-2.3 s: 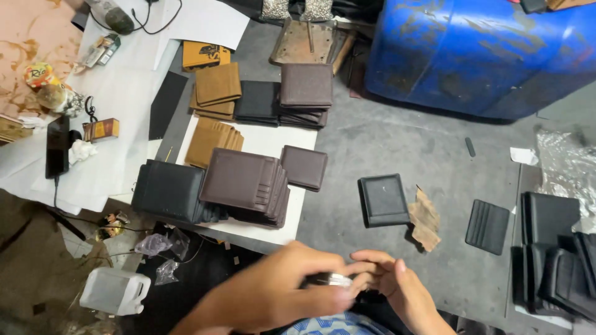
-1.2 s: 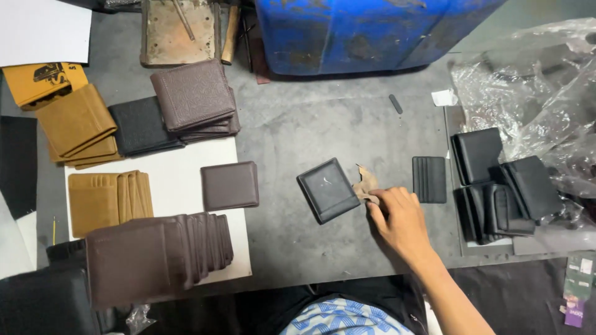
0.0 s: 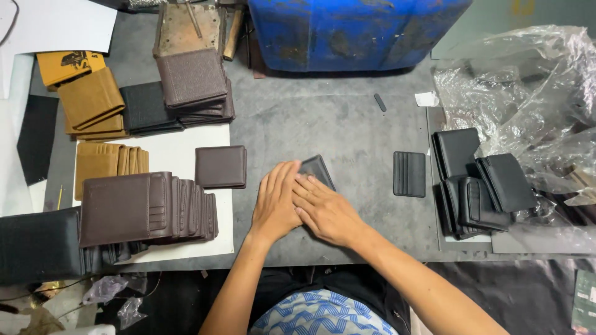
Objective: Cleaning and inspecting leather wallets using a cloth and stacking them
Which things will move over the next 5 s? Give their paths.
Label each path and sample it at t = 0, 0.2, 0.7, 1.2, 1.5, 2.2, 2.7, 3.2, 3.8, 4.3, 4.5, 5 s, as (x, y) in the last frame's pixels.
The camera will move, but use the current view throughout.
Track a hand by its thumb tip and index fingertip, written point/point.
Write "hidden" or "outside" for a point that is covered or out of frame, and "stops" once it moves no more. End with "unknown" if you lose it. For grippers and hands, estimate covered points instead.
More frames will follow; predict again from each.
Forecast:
black leather bifold wallet: (315, 177) (312, 185) (321, 191) (318, 193) (310, 188) (311, 182) (306, 189) (298, 199) (299, 197) (306, 195) (313, 195) (314, 200)
small beige cloth: (335, 155) (333, 151) (357, 199) (352, 201) (354, 208) (320, 190) (317, 193) (327, 168) (326, 183) (338, 179) (330, 186) (330, 186)
left hand: (306, 208)/(295, 164) (316, 215)/(289, 160) (330, 215)/(315, 179) (328, 213)/(311, 179) (322, 208)/(300, 177) (299, 204)/(287, 171) (312, 218)/(283, 173) (310, 221)/(288, 192) (298, 220)/(289, 176) (301, 220)/(299, 178) (311, 221)/(299, 178) (299, 221)/(300, 184)
right hand: (295, 210)/(286, 190) (336, 175)/(335, 159) (375, 205)/(375, 188) (363, 205)/(356, 195) (369, 206)/(365, 196) (289, 229)/(291, 195) (307, 234)/(306, 203) (299, 205)/(307, 172) (304, 222)/(306, 187) (301, 216)/(313, 180) (307, 234)/(319, 195) (294, 225)/(305, 185)

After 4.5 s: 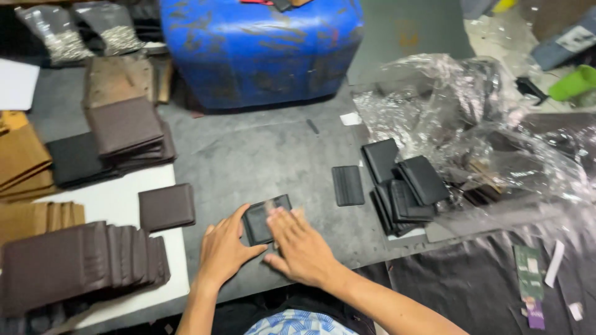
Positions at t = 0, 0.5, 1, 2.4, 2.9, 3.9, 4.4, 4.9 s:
black leather bifold wallet: (264, 220) (268, 224) (276, 219) (239, 219) (255, 221) hidden hidden hidden
small beige cloth: (277, 208) (278, 208) (267, 216) (259, 199) (308, 225) hidden hidden (240, 147)
clear plastic bottle with blue cap: outside outside outside outside outside outside outside (80, 153)
left hand: (266, 246)/(249, 205) (254, 248)/(249, 212) (252, 247)/(244, 210) (216, 233)/(259, 208) (203, 231)/(241, 212) outside outside outside
right hand: (262, 259)/(269, 219) (248, 252)/(254, 211) (238, 265)/(237, 220) (251, 258)/(262, 209) (296, 242)/(299, 255) unknown

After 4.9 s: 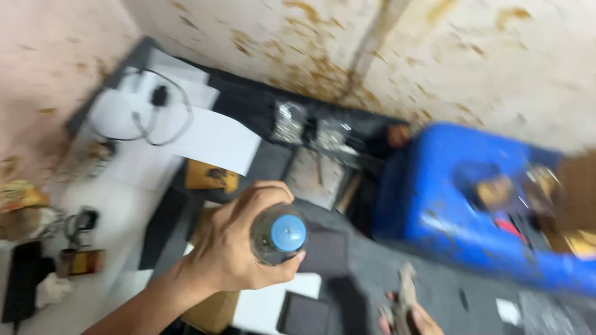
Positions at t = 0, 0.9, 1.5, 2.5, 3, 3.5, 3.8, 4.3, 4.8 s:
small beige cloth: (405, 296) outside outside outside outside outside outside outside outside
clear plastic bottle with blue cap: (277, 235) outside outside outside outside outside (474, 304) (453, 281) (453, 281)
left hand: (298, 247)/(284, 200) outside outside outside outside outside (514, 326)/(506, 295) (442, 320)/(421, 274) outside
right hand: (409, 311)/(389, 298) outside outside outside outside outside outside outside outside

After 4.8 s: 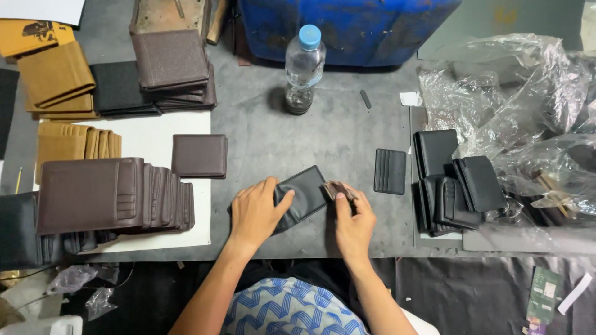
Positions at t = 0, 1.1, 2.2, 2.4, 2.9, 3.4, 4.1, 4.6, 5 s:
black leather bifold wallet: (298, 197) (286, 197) (275, 210) (280, 208) (288, 233) (289, 231) (276, 228) (263, 213) (263, 219)
small beige cloth: (338, 192) (365, 177) (290, 225) (281, 237) (302, 196) (284, 206) (301, 217) (281, 244) (288, 228)
left hand: (292, 194)/(275, 191) (231, 178)/(288, 160) (252, 215)/(254, 164) (240, 203)/(258, 156) (247, 197)/(310, 182) (252, 194)/(316, 191) (250, 191)/(293, 191) (219, 197)/(259, 177) (222, 200)/(271, 181)
right hand: (340, 194)/(340, 184) (357, 182)/(355, 173) (300, 244)/(288, 223) (297, 255)/(280, 237) (301, 219)/(293, 197) (298, 223)/(286, 206) (323, 230)/(299, 218) (297, 257)/(284, 239) (300, 239)/(288, 224)

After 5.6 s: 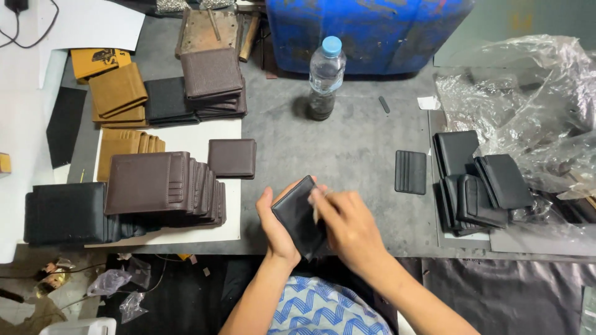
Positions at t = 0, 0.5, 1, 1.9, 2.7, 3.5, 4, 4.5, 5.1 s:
black leather bifold wallet: (300, 216) (310, 207) (294, 195) (304, 192) (301, 204) (311, 195) (308, 184) (298, 181) (305, 183)
small beige cloth: (317, 202) (306, 217) (315, 223) (304, 215) (348, 170) (362, 189) (312, 210) (306, 215) (318, 201)
left hand: (268, 188)/(314, 176) (272, 174)/(328, 187) (242, 166)/(299, 158) (250, 188)/(313, 162) (251, 175)/(308, 161) (287, 180)/(291, 171) (271, 174)/(330, 173) (261, 172)/(324, 177) (294, 175)/(336, 176)
right hand: (324, 213)/(313, 198) (317, 234)/(300, 222) (327, 237)/(311, 225) (312, 212)/(305, 199) (357, 173)/(349, 165) (366, 193)/(364, 183) (327, 216)/(317, 204) (318, 221)/(305, 210) (327, 212)/(318, 200)

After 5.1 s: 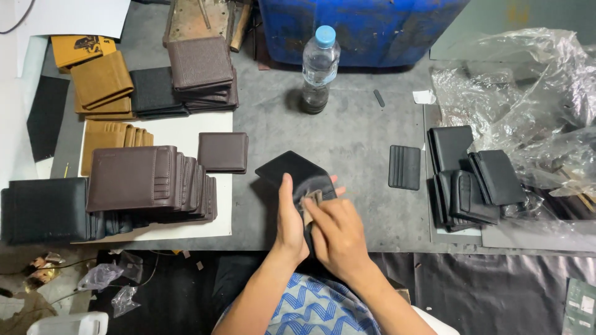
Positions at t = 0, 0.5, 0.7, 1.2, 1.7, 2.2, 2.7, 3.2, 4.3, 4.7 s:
black leather bifold wallet: (298, 184) (297, 183) (300, 182) (302, 208) (304, 217) (299, 193) (302, 198) (296, 192) (295, 208) (289, 198)
small beige cloth: (311, 203) (307, 201) (296, 206) (355, 187) (349, 192) (304, 205) (309, 205) (314, 206) (308, 207) (296, 212)
left hand: (287, 176)/(330, 177) (274, 176)/(306, 165) (271, 178)/(322, 167) (265, 179)/(315, 185) (264, 177)/(326, 187) (265, 189)/(311, 167) (271, 186)/(321, 172) (252, 182)/(308, 164) (258, 196)/(311, 176) (243, 191)/(286, 165)
right hand: (320, 213)/(312, 201) (314, 215)/(304, 203) (308, 221)/(294, 213) (368, 198)/(355, 187) (360, 205)/(349, 189) (298, 254)/(305, 211) (300, 249)/(309, 197) (303, 255)/(315, 207) (301, 253)/(317, 195) (292, 259)/(289, 218)

